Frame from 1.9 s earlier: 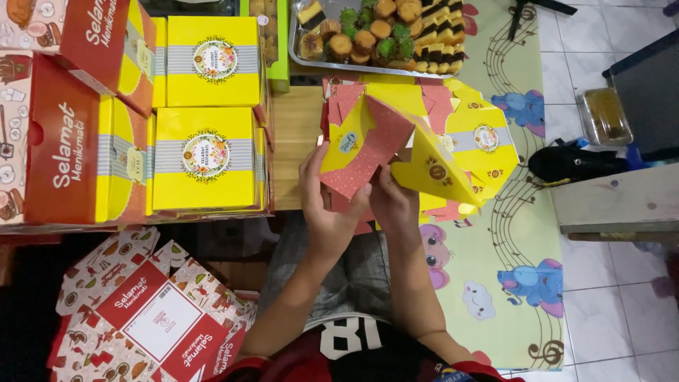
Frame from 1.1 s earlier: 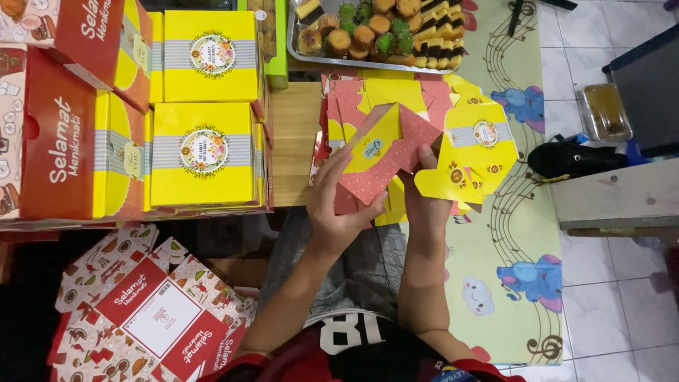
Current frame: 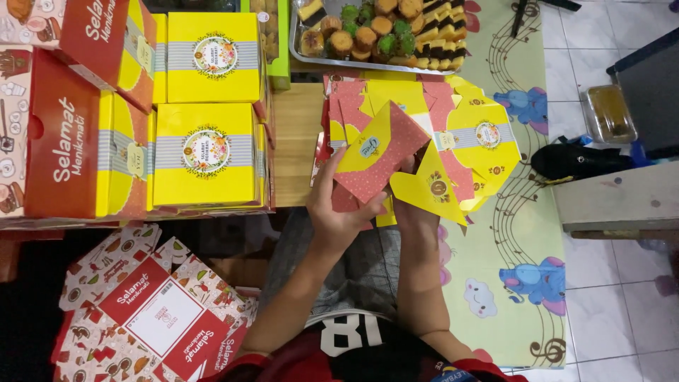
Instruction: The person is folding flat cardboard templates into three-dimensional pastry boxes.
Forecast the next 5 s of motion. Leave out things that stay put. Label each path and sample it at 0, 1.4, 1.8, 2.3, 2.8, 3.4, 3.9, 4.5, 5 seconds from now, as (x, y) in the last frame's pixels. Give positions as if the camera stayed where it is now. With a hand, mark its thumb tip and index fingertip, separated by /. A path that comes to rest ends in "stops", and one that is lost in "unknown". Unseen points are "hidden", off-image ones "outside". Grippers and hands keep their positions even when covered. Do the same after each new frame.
yellow and pink cardboard pastry box: (395, 159) (387, 169) (391, 168) (402, 155) (398, 173) (403, 158) (396, 183) (389, 181) (401, 171)
left hand: (387, 196)/(342, 151) (370, 188)/(334, 140) (363, 182)/(327, 142) (370, 187)/(351, 158) (373, 186)/(360, 161) (341, 157)/(352, 161) (344, 159)/(356, 163) (332, 155)/(345, 155) (322, 127)/(356, 143)
right hand: (421, 164)/(422, 146) (389, 187)/(394, 164) (391, 199)/(394, 176) (400, 156)/(400, 111) (417, 149)/(395, 140) (480, 172)/(460, 158) (433, 231)/(384, 196) (393, 261)/(365, 236) (390, 212)/(380, 209)

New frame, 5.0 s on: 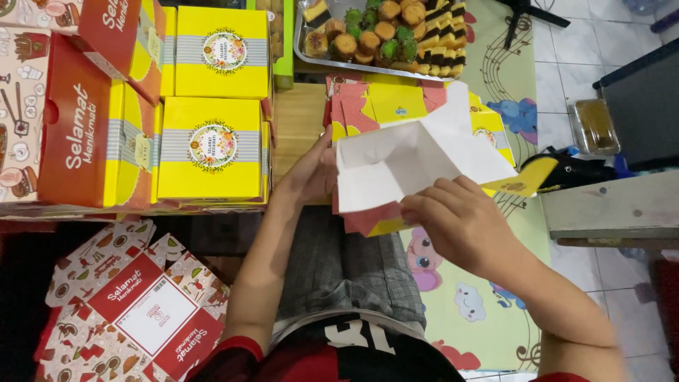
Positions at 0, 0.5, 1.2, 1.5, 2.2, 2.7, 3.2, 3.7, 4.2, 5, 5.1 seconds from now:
yellow and pink cardboard pastry box: (414, 170) (423, 150) (402, 165) (400, 167) (392, 158) (394, 161) (394, 159) (398, 164) (405, 169) (397, 156) (396, 154)
left hand: (334, 124)/(365, 141) (376, 194)/(352, 142) (374, 206)/(364, 157) (366, 207)/(353, 159) (348, 162)/(345, 142) (361, 163)/(351, 155) (368, 170)/(357, 169) (381, 182)/(376, 178) (384, 195)/(384, 192) (378, 191)/(383, 143) (380, 192)/(386, 145)
right hand: (407, 207)/(398, 205) (413, 171)/(408, 163) (409, 189)/(397, 167) (414, 196)/(401, 163) (424, 183)/(404, 146) (426, 186)/(404, 152) (428, 193)/(407, 177) (427, 193)/(406, 176) (428, 197)/(405, 173) (431, 157)/(442, 142) (428, 157)/(440, 138)

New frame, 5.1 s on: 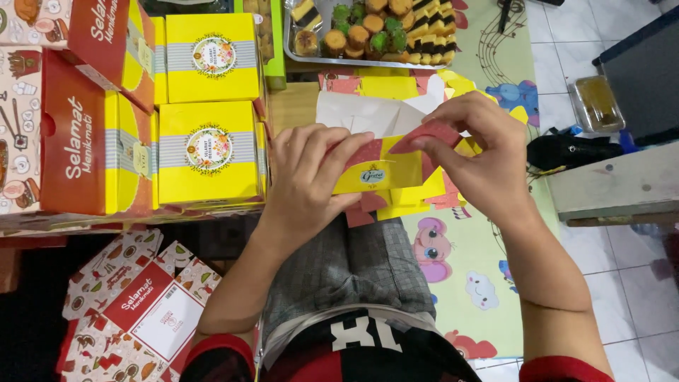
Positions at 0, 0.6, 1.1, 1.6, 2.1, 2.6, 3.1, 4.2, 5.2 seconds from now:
yellow and pink cardboard pastry box: (384, 141) (395, 138) (400, 156) (402, 152) (406, 155) (405, 146) (402, 144) (393, 137) (366, 129)
left hand: (372, 180)/(372, 132) (377, 193)/(368, 140) (379, 212)/(381, 139) (371, 204)/(373, 157) (372, 201)/(377, 150) (377, 203)/(392, 140) (375, 203)/(396, 135) (371, 193)/(381, 138) (368, 172)/(366, 172)
right hand: (416, 142)/(426, 122) (419, 151)/(429, 116) (415, 174)/(406, 139) (417, 164)/(425, 127) (418, 166)/(420, 137) (416, 166)/(428, 132) (432, 164)/(408, 146) (391, 187)/(391, 138) (382, 172)/(372, 159)

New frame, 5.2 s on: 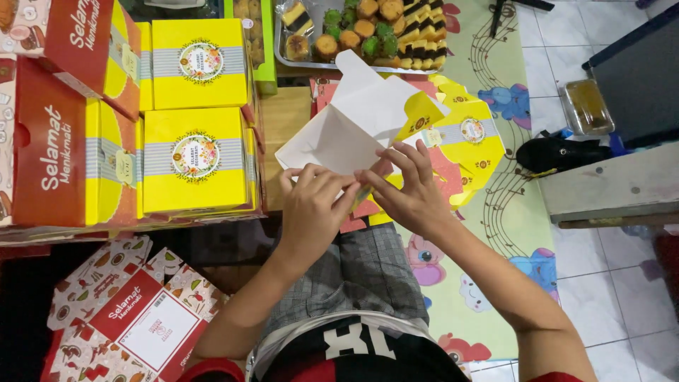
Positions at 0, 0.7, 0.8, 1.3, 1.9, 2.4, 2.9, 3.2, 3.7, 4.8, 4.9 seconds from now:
yellow and pink cardboard pastry box: (355, 138) (349, 137) (347, 138) (366, 147) (378, 154) (367, 145) (352, 151) (354, 147) (354, 143) (358, 137) (357, 137)
left hand: (358, 182)/(356, 182) (379, 176)/(374, 176) (379, 175)/(375, 177) (354, 181)/(357, 170) (339, 179)/(321, 146) (333, 175)/(315, 141) (313, 173)/(309, 149) (313, 170)/(308, 140) (310, 100)/(286, 97) (343, 97)/(317, 72) (335, 98)/(316, 75)
right hand: (373, 181)/(363, 168) (376, 177)/(376, 142) (380, 171)/(388, 141) (401, 175)/(404, 161) (416, 184)/(419, 164) (411, 165)/(415, 146) (391, 162)/(394, 149) (394, 155)/(395, 142) (395, 112)/(408, 98) (374, 111)/(400, 77) (369, 121)/(400, 78)

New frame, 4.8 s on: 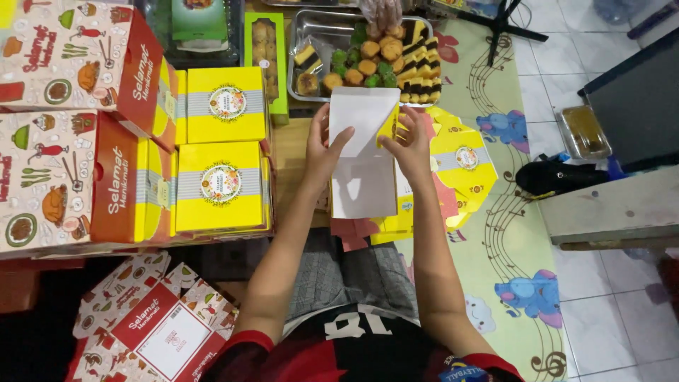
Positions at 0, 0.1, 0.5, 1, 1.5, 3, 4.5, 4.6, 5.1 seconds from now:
yellow and pink cardboard pastry box: (364, 161) (363, 162) (365, 195) (369, 181) (376, 166) (364, 156) (364, 176) stops
left hand: (351, 126)/(328, 103) (343, 128)/(327, 106) (344, 192)/(342, 177) (335, 195)/(334, 159) (340, 181)/(345, 147) (336, 156)/(340, 127) (312, 150)/(333, 151) (313, 151)/(336, 152) (322, 133)/(334, 151)
right hand: (379, 138)/(403, 108) (375, 148)/(403, 109) (387, 188)/(400, 158) (396, 192)/(396, 164) (402, 182)/(402, 155) (394, 168)/(401, 143) (402, 178)/(416, 155) (406, 176)/(425, 148) (409, 182)/(418, 153)

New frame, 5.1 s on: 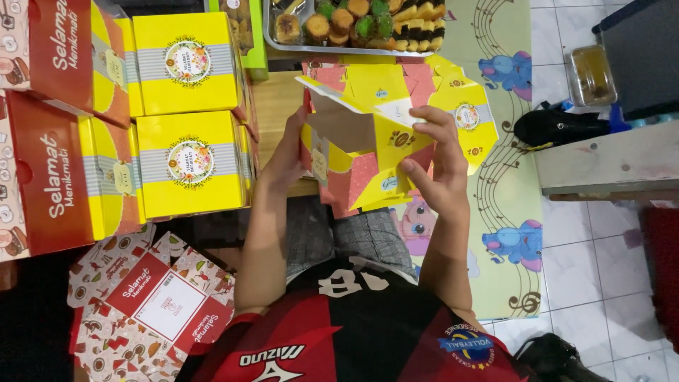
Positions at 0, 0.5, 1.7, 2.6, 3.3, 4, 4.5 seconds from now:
yellow and pink cardboard pastry box: (359, 149) (413, 135) (380, 161) (378, 170) (392, 140) (367, 133) (368, 124)
left hand: (309, 98)/(324, 117) (339, 152)/(357, 108) (358, 141)/(348, 118) (372, 185)/(374, 156) (352, 144)/(340, 98) (365, 154)/(315, 116) (365, 149)/(319, 115)
right hand: (406, 155)/(417, 123) (487, 144)/(456, 121) (460, 141)/(429, 132) (450, 153)/(428, 131) (466, 141)/(444, 118) (393, 149)/(410, 108) (363, 149)/(372, 141)

